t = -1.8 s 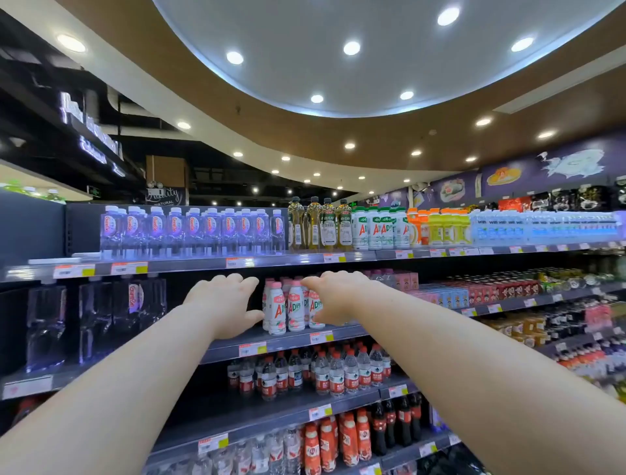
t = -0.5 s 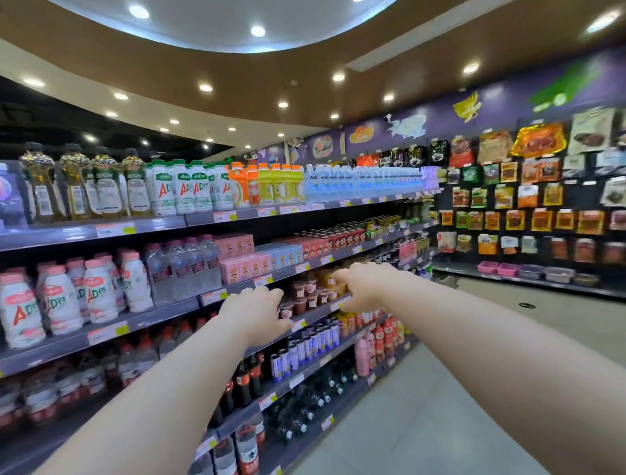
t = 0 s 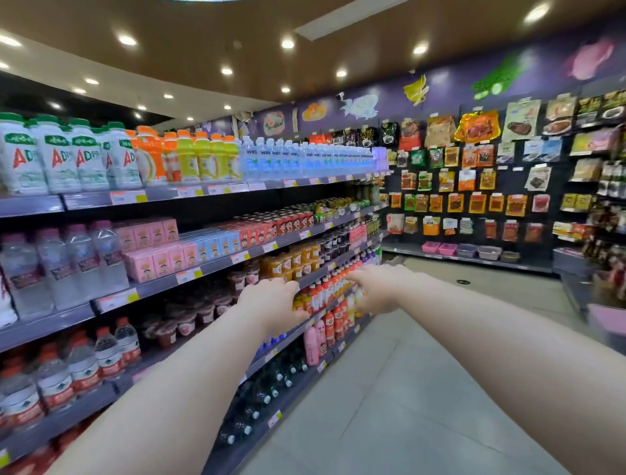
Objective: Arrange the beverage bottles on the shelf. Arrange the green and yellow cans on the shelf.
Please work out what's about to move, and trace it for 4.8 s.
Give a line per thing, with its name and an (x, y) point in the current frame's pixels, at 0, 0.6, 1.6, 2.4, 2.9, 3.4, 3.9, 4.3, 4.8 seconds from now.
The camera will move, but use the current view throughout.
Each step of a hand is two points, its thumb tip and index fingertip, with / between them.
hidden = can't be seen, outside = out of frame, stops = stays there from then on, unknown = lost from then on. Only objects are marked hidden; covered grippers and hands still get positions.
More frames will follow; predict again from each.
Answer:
left hand: (311, 308)/(299, 282) (338, 261)/(329, 250) (379, 232)/(371, 228) (361, 217)/(354, 214) (340, 219)/(332, 216) (323, 220)/(314, 212) (322, 222)/(314, 214) (321, 222)/(312, 214) (323, 216)/(311, 212)
right hand: (351, 301)/(341, 271) (361, 257)/(361, 242) (394, 229)/(390, 221) (367, 214)/(362, 207) (349, 214)/(341, 209) (326, 209)/(321, 205) (321, 210)/(317, 208) (324, 210)/(318, 204) (325, 212)/(319, 210)

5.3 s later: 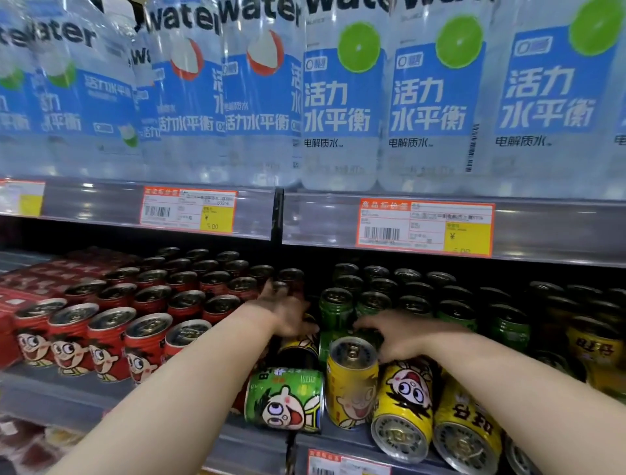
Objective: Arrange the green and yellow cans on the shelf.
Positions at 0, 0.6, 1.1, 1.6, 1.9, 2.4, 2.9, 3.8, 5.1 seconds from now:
green cartoon can: (285, 399) (285, 399) (285, 399) (285, 399) (285, 399) (285, 399) hidden hidden (299, 393)
green cartoon can: (337, 341) (346, 338) (348, 324) (357, 322) (357, 318) (346, 313) (343, 322) stops
yellow cartoon can: (404, 406) (404, 406) (404, 406) (404, 406) (404, 406) (404, 406) (404, 406) (400, 416) (409, 380)
yellow cartoon can: hidden hidden hidden hidden hidden (408, 349) (410, 350) (394, 330) (394, 330)
left hand: (318, 325)/(308, 305) (315, 338)/(316, 300) (325, 349)/(327, 295) (341, 339)/(348, 292) (353, 323)/(353, 285) (355, 331)/(354, 297) (409, 399)/(379, 320) (390, 369)/(376, 318) (292, 426)/(312, 344)
right hand: (367, 361)/(349, 322) (367, 362)/(352, 317) (366, 341)/(352, 295) (368, 351)/(359, 302) (372, 347)/(361, 304) (413, 357)/(403, 328) (427, 375)/(416, 328) (396, 438)/(378, 364) (320, 415)/(299, 335)

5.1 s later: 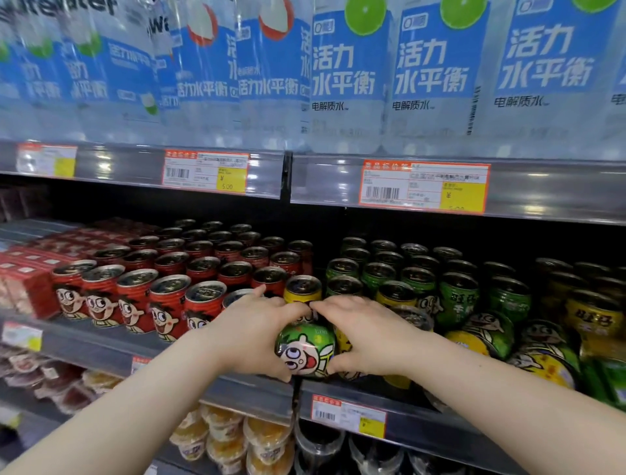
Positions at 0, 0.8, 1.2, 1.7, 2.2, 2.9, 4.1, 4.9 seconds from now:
green cartoon can: (305, 348) (298, 334) stops
yellow cartoon can: (406, 338) (407, 349) (407, 356) (404, 337) stops
yellow cartoon can: hidden (462, 377) (475, 368) (477, 367) (478, 368) (483, 375) stops
yellow cartoon can: (529, 399) (529, 399) (529, 399) (529, 399) (529, 399) (527, 399) (527, 381) (527, 386)
green cartoon can: (486, 331) hidden hidden (497, 344) (487, 331) hidden (453, 306) (453, 306)
green cartoon can: (543, 338) (543, 338) (543, 338) (543, 338) (543, 338) (543, 338) (545, 335) (527, 324)
left hand: (297, 372)/(318, 305) (437, 343)/(431, 287) (429, 362)/(437, 302) (474, 373)/(466, 304) (470, 374)/(460, 308) (505, 389)/(485, 298) (540, 389)/(519, 319) (585, 394)/(549, 312)
right hand: (323, 365)/(306, 296) (445, 386)/(431, 329) (446, 351)/(438, 332) (467, 309)/(478, 298) (483, 323)/(465, 293) (509, 407)/(490, 353) (532, 343)/(513, 286) (576, 386)/(580, 339)

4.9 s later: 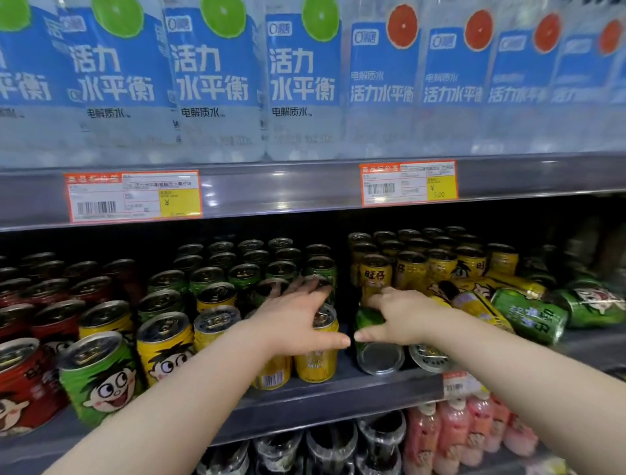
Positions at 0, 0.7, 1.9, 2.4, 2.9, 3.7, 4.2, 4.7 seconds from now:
green cartoon can: (378, 343) (360, 321) stops
green cartoon can: (430, 355) (430, 355) (417, 327) (411, 327) stops
yellow cartoon can: hidden hidden (413, 300) (394, 282) stops
yellow cartoon can: hidden hidden (442, 314) (442, 314) (435, 308) (424, 282) stops
yellow cartoon can: (481, 311) (481, 311) (481, 311) (481, 311) (481, 311) (481, 311) (479, 315) (460, 324)
left hand: (349, 340)/(334, 281) (349, 350)/(332, 288) (409, 329)/(387, 284) (408, 330)/(386, 285) (425, 313)/(391, 264) (438, 319)/(405, 271) (455, 334)/(418, 272) (482, 332)/(456, 274)
right hand: (350, 335)/(361, 295) (343, 329)/(357, 290) (405, 286)/(391, 270) (400, 302)/(384, 265) (424, 302)/(406, 268) (442, 280)/(434, 264) (466, 293)/(465, 301) (504, 294)/(505, 276)

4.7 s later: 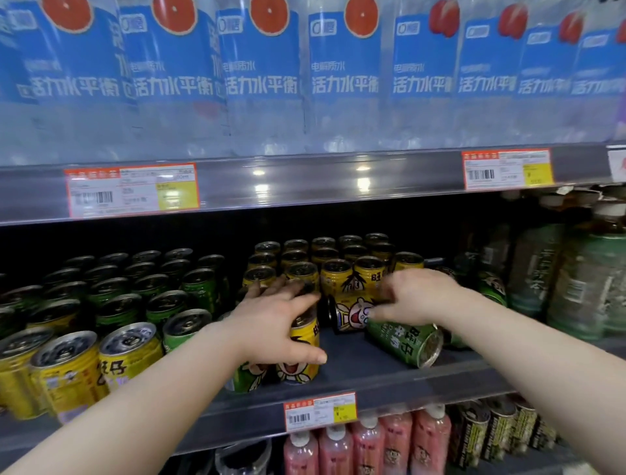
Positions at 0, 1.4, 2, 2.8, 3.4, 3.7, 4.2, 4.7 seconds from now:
yellow cartoon can: (298, 348) (300, 335) stops
green cartoon can: (406, 340) (342, 339) (340, 346) (354, 338) stops
yellow cartoon can: (352, 313) (361, 296) (352, 292) stops
yellow cartoon can: hidden (416, 317) (399, 302) (400, 312) (407, 314) hidden hidden hidden
green cartoon can: hidden (456, 328) (464, 325) (473, 322) (444, 321) (444, 328) (440, 324) (440, 317)
green cartoon can: hidden (441, 281) (441, 281) (441, 281) (441, 281) (440, 295) (444, 285) (444, 285)
green cartoon can: hidden (495, 295) (495, 295) (495, 295) (495, 295) (495, 295) (495, 295) (484, 303)
left hand: (324, 357)/(321, 289) (344, 346)/(342, 291) (379, 335)/(359, 280) (416, 319)/(390, 271) (428, 337)/(405, 276) (436, 340)/(424, 281) (430, 331)/(417, 284) (442, 323)/(414, 276)
right hand: (363, 311)/(382, 290) (363, 314)/(346, 268) (404, 326)/(412, 291) (469, 314)/(447, 283) (437, 336)/(423, 300) (435, 277)/(431, 266) (436, 266)/(431, 275) (464, 303)/(460, 273)

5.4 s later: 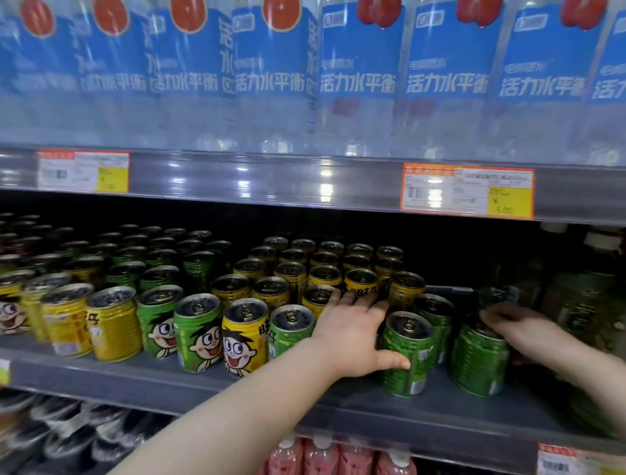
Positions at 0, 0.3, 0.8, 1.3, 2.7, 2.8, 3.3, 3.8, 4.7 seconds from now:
yellow cartoon can: (68, 318) (68, 318) (68, 318) (68, 318) (71, 312) (71, 287) (323, 331) (374, 353) (370, 372)
yellow cartoon can: (113, 323) (113, 323) (113, 323) (113, 323) (104, 285) (118, 270) (420, 354) (463, 374) (467, 375)
green cartoon can: (407, 353) (407, 353) (407, 353) (407, 353) (407, 353) (407, 353) (407, 353) (407, 353) (420, 326)
green cartoon can: (479, 357) (479, 358) (479, 349) (480, 341) (480, 341) (480, 341) (480, 341) (480, 341) (502, 295)
left hand: (407, 357)/(387, 294) (422, 361)/(397, 297) (315, 316)/(312, 300) (221, 340)/(207, 284) (95, 327)/(79, 284) (98, 297)/(67, 256) (353, 354)/(350, 262) (395, 367)/(386, 296) (441, 328)/(421, 269)
right hand: (474, 312)/(474, 312) (453, 362)/(450, 284) (323, 322)/(316, 299) (238, 344)/(250, 293) (67, 299)/(118, 251) (80, 280)/(133, 231) (397, 374)/(405, 298) (435, 376)/(460, 314) (473, 303)/(486, 280)

